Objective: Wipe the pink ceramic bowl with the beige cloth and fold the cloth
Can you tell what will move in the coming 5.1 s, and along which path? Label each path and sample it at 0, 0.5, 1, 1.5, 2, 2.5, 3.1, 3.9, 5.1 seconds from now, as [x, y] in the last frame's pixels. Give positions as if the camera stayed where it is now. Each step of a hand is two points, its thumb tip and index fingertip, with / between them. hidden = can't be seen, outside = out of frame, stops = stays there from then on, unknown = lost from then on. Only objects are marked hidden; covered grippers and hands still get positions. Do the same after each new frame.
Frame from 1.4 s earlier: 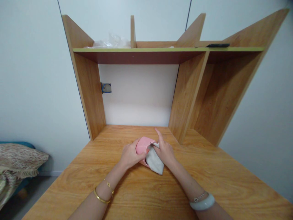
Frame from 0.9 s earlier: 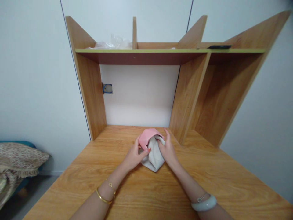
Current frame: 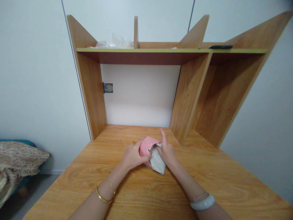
pink faceted ceramic bowl: [148, 145] [148, 139] [147, 141] [147, 145] [147, 146] [140, 142] [133, 135] [148, 137] [173, 140]
beige cloth: [157, 161] [155, 158] [155, 159] [157, 161] [157, 160] [154, 156] [152, 158] stops
left hand: [149, 155]/[146, 139] [150, 151]/[143, 134] [149, 151]/[144, 137] [149, 153]/[145, 141] [150, 153]/[146, 142] [136, 140]/[137, 142] [127, 134]/[131, 138] [149, 146]/[139, 138] [139, 149]/[143, 145]
right hand: [157, 145]/[161, 129] [160, 142]/[165, 129] [157, 142]/[163, 130] [156, 142]/[164, 129] [158, 143]/[164, 130] [155, 141]/[165, 131] [153, 142]/[155, 136] [156, 138]/[154, 133] [181, 139]/[180, 138]

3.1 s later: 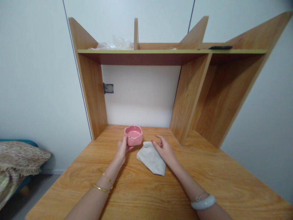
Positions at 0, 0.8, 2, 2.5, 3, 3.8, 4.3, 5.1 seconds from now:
pink faceted ceramic bowl: [134, 135] [149, 137] [173, 140] [173, 143] stops
beige cloth: [152, 158] [153, 160] [153, 160] [153, 160] [153, 160] [152, 160] [149, 154] [142, 151]
left hand: [128, 134]/[131, 138] [149, 146]/[139, 138] [140, 149]/[143, 145] [139, 149]/[142, 146] [137, 149]/[140, 147] [138, 152]/[139, 154] [132, 149]/[133, 150] [129, 142]/[128, 144]
right hand: [153, 142]/[155, 136] [156, 139]/[154, 134] [182, 140]/[180, 138] [181, 140]/[180, 142] [182, 141]/[184, 140] [155, 149]/[153, 148] [159, 146]/[157, 144] [160, 147]/[155, 141]

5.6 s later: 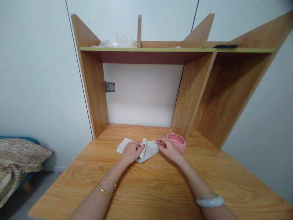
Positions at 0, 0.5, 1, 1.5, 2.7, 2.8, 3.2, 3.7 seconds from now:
beige cloth: [145, 150] [148, 150] [148, 149] [148, 153] [150, 162] stops
left hand: [144, 146]/[142, 149] [149, 151]/[151, 148] [149, 160]/[148, 142] [146, 156]/[149, 141] [150, 153]/[152, 150] [143, 150]/[146, 151] [131, 149]/[133, 148] [129, 146]/[129, 145]
right hand: [159, 146]/[155, 142] [162, 148]/[154, 139] [159, 150]/[153, 141] [161, 153]/[154, 140] [157, 158]/[164, 162] [160, 159]/[167, 163] [169, 168]/[177, 171] [169, 168]/[175, 172]

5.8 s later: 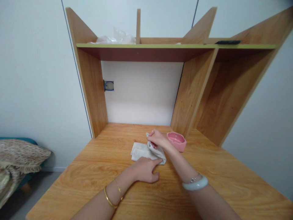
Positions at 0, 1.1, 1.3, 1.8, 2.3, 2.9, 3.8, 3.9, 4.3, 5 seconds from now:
beige cloth: [147, 152] [146, 154] [147, 154] [159, 163] [187, 163] stops
left hand: [157, 175]/[162, 166] [132, 140]/[133, 143] [137, 148]/[135, 152] [137, 148]/[136, 152] [137, 148]/[136, 153] [137, 146]/[136, 150] [141, 152]/[139, 145] stops

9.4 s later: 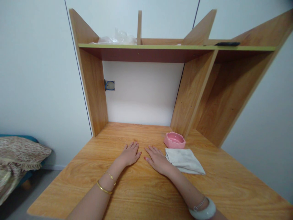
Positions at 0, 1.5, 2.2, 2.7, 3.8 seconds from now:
pink faceted ceramic bowl: [174, 141] [174, 141] [174, 139] [174, 140] [157, 143]
left hand: [141, 153]/[139, 145] [141, 153]/[139, 145] [141, 153]/[138, 145] [141, 153]/[138, 145] [150, 158]/[142, 139]
right hand: [145, 157]/[146, 149] [160, 140]/[161, 133] [169, 142]/[182, 134] [170, 141]/[184, 135] [156, 146]/[163, 132]

